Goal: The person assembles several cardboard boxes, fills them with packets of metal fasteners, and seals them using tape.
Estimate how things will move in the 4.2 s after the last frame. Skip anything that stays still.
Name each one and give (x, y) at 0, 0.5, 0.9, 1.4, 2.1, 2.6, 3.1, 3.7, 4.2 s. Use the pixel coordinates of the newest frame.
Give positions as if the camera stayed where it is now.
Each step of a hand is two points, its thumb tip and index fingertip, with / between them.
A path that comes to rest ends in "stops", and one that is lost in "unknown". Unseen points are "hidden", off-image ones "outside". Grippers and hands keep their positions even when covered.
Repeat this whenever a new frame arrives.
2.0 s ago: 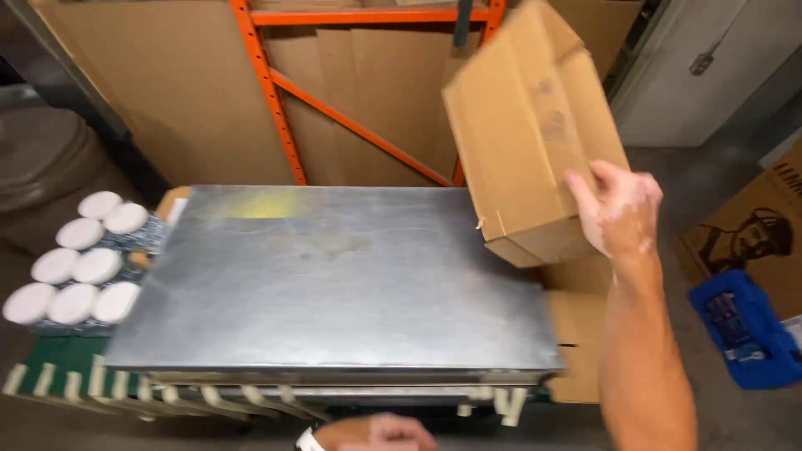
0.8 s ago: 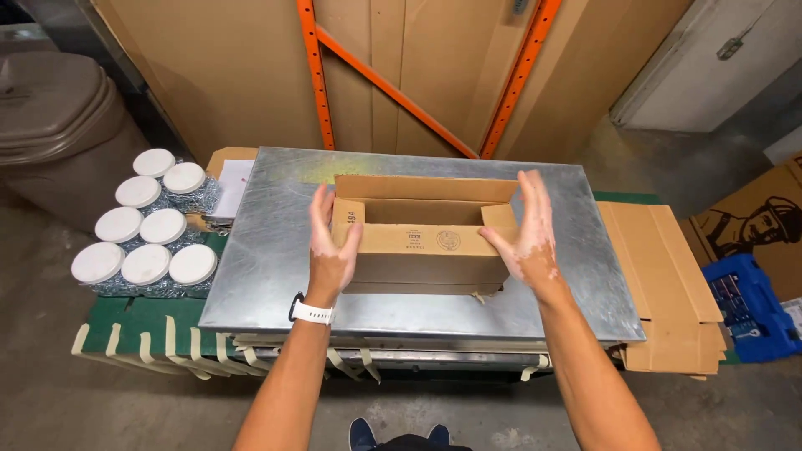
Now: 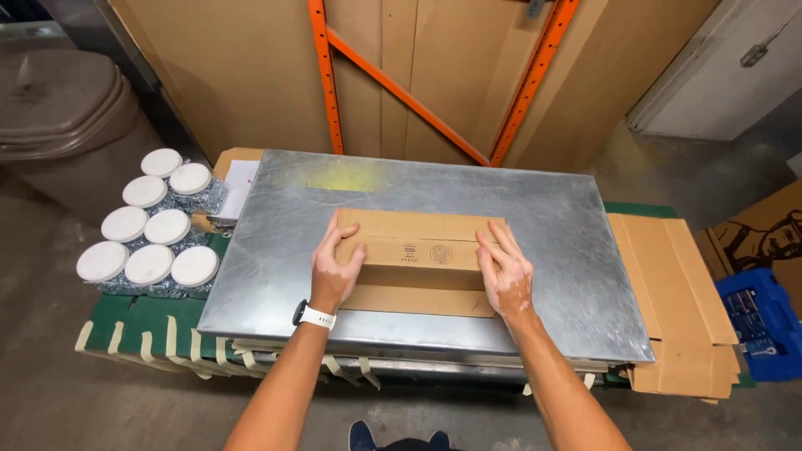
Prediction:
strip of masking tape: (368, 372) (368, 372) (368, 372) (369, 363) (409, 263) (414, 227) (404, 228) (405, 233) (416, 232)
left hand: (364, 246)/(360, 229) (362, 242)/(357, 221) (368, 377)/(352, 373) (388, 374)/(383, 376) (375, 195)/(377, 200) (348, 200)/(354, 201) (333, 211)/(330, 221) (333, 223)/(333, 233) (335, 228)/(289, 223)
right hand: (481, 249)/(477, 234) (405, 259)/(412, 233) (403, 256)/(412, 231) (401, 253)/(409, 230) (405, 234)/(412, 250) (456, 240)/(458, 244) (467, 239)/(474, 244) (469, 238)/(476, 243) (490, 236)/(505, 242)

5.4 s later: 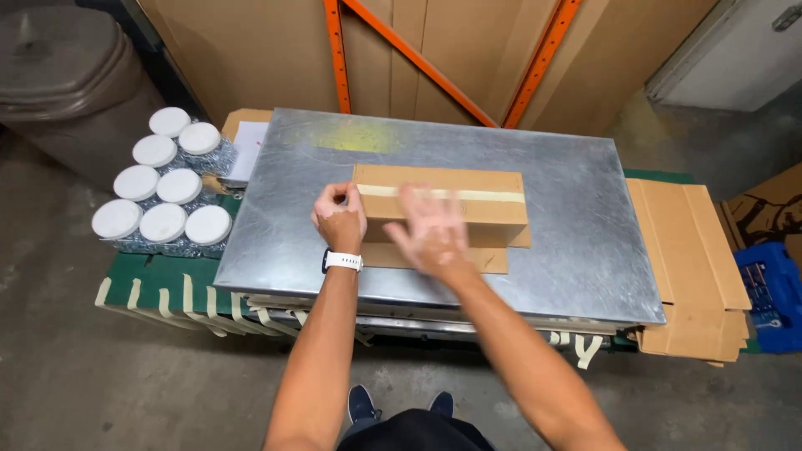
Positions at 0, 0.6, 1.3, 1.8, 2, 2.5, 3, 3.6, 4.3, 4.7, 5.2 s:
brown cardboard box: (439, 213) (443, 215) (443, 213) (352, 199) (335, 195) (292, 184) (305, 209) (307, 217) (324, 211) (305, 226) (299, 223)
white-lidded jar of metal fasteners: (209, 231) (209, 231) (209, 231) (209, 231) (209, 231) (209, 231) (209, 231) (209, 231) (203, 197) (136, 123) (289, 211)
left hand: (352, 187)/(352, 191) (376, 179)/(362, 192) (388, 183)/(367, 192) (247, 188)/(226, 182) (247, 174)/(235, 176) (223, 187)/(230, 201) (222, 181)/(222, 186) (183, 200)/(190, 178) (224, 228)/(192, 166) (184, 183)/(129, 90) (281, 241)/(289, 183)
right hand: (388, 226)/(400, 192) (511, 194)/(529, 176) (507, 185)/(526, 167) (429, 213)/(448, 215) (403, 241)/(421, 238) (355, 161)/(361, 158) (315, 264)/(323, 166) (330, 267)/(324, 178) (352, 270)/(343, 177) (311, 269)/(331, 171) (306, 267)/(328, 167)

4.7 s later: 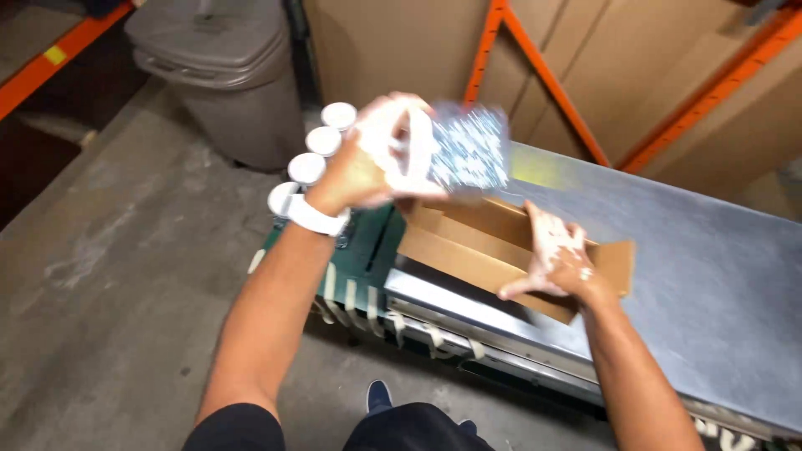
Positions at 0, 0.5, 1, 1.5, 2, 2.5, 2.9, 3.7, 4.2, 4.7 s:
brown cardboard box: (501, 257) (503, 254) (508, 253) (512, 243) (506, 250) (502, 255) (503, 253) (516, 253) (514, 261) (502, 254)
white-lidded jar of metal fasteners: (457, 148) (494, 239) (495, 241) (495, 241) hidden hidden hidden hidden hidden hidden
strip of masking tape: (476, 350) (476, 350) (476, 350) (476, 350) (476, 350) (465, 339) (469, 344) (478, 279) (501, 233) (479, 230)
left hand: (452, 205)/(436, 110) (471, 266)/(482, 208) (423, 243)/(400, 186) (455, 244)/(429, 179) (453, 244)/(444, 217) (474, 346)/(462, 348) (480, 351)/(472, 350) (468, 197)/(464, 196) (434, 193)/(433, 199) (414, 207)/(412, 213)
right hand: (495, 300)/(528, 205) (498, 299)/(532, 202) (532, 324)/(596, 266) (553, 260)/(627, 198) (487, 267)/(499, 225) (487, 271)/(501, 232) (490, 271)/(492, 238) (467, 245)/(483, 253) (563, 235)/(564, 253) (535, 245)/(545, 262)

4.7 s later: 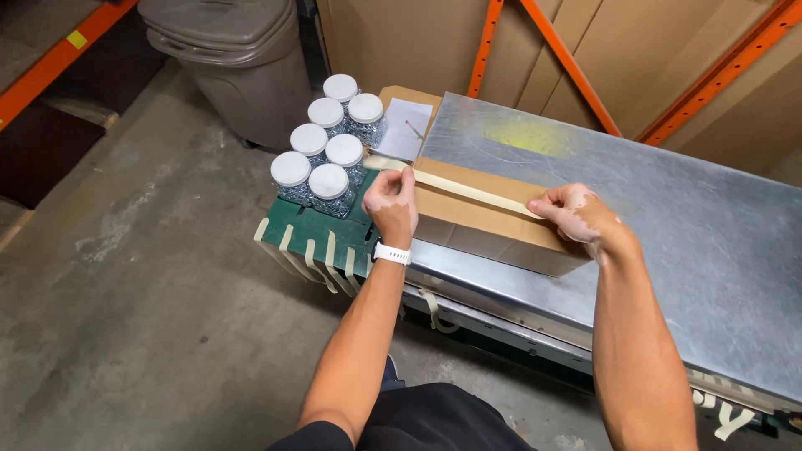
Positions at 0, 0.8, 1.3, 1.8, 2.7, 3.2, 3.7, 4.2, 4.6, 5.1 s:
brown cardboard box: (495, 215) (493, 216) (493, 214) (496, 211) (496, 211) (497, 208) (499, 209) (497, 210) (500, 208) (574, 207)
strip of masking tape: (474, 193) (476, 196) (481, 195) (507, 199) (502, 201) (501, 199) (501, 200) (500, 200) (503, 197) (583, 197)
left hand: (410, 170)/(408, 176) (412, 178)/(365, 178) (428, 168)/(407, 181) (430, 172)/(401, 183) (431, 173)/(408, 185) (447, 180)/(410, 186) (434, 177)/(407, 186) (435, 177)/(417, 194) (441, 174)/(433, 181) (536, 198)/(505, 186)
right hand: (529, 207)/(539, 224) (529, 207)/(534, 221) (527, 207)/(533, 219) (594, 218)/(599, 226) (591, 217)/(590, 232) (616, 198)/(627, 196) (561, 245)/(572, 221) (554, 208)/(603, 200) (573, 213)/(617, 216) (662, 219)/(644, 231)

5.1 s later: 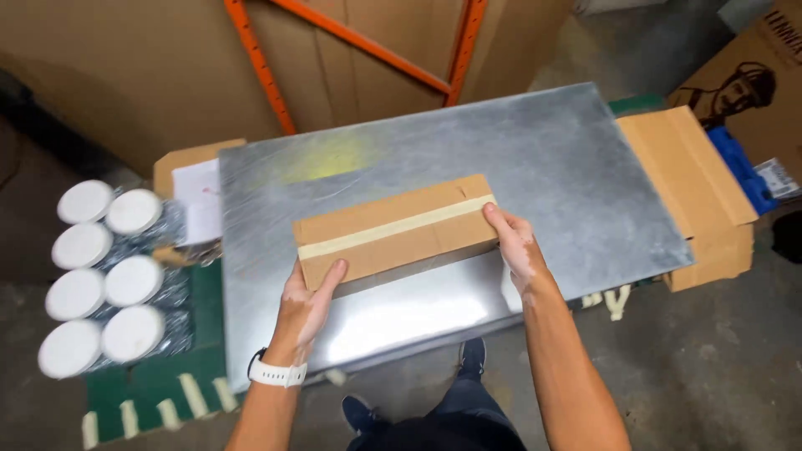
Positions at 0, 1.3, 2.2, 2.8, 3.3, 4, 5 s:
brown cardboard box: (396, 236) (558, 89) stops
brown cardboard box: (689, 188) (689, 188) (745, 170) (688, 235) (360, 243) (383, 279) (363, 274)
strip of masking tape: (396, 227) (560, 67) stops
left hand: (350, 257)/(322, 246) (550, 165)/(513, 134) (724, 240)/(688, 217) (584, 283)/(515, 195) (337, 346)/(252, 254) (293, 300)/(273, 284) (278, 304)/(227, 267)
right hand: (477, 200)/(472, 209) (649, 142)/(656, 138) outside (539, 198)/(533, 184) (466, 243)/(476, 158) (426, 262)/(467, 166) (397, 307)/(384, 249)

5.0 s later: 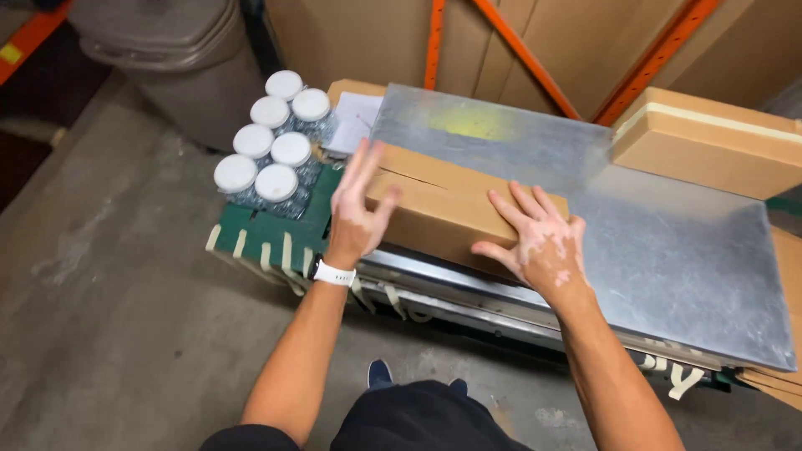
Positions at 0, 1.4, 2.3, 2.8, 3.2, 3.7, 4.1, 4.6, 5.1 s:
brown cardboard box: (464, 207) (424, 198) (453, 219) (445, 218) (443, 215) (447, 212) stops
strip of masking tape: (395, 301) (403, 274) (446, 178) (427, 189) (425, 192) (423, 191) (427, 191) (451, 193) (454, 200)
left hand: (400, 187)/(380, 144) (411, 243)/(404, 233) (390, 153)/(388, 157) (356, 167)/(362, 186) (354, 172)/(362, 186) (358, 177)/(328, 175) (355, 170)/(351, 187) (378, 164)/(353, 183) (379, 165)/(354, 186)
right hand: (477, 246)/(489, 196) (434, 222)/(438, 185) (505, 196)/(505, 215) (489, 199)/(496, 220) (484, 204)/(492, 225) (484, 202)/(491, 220) (483, 201)/(487, 217) (527, 205)/(531, 224) (541, 220)/(541, 243)

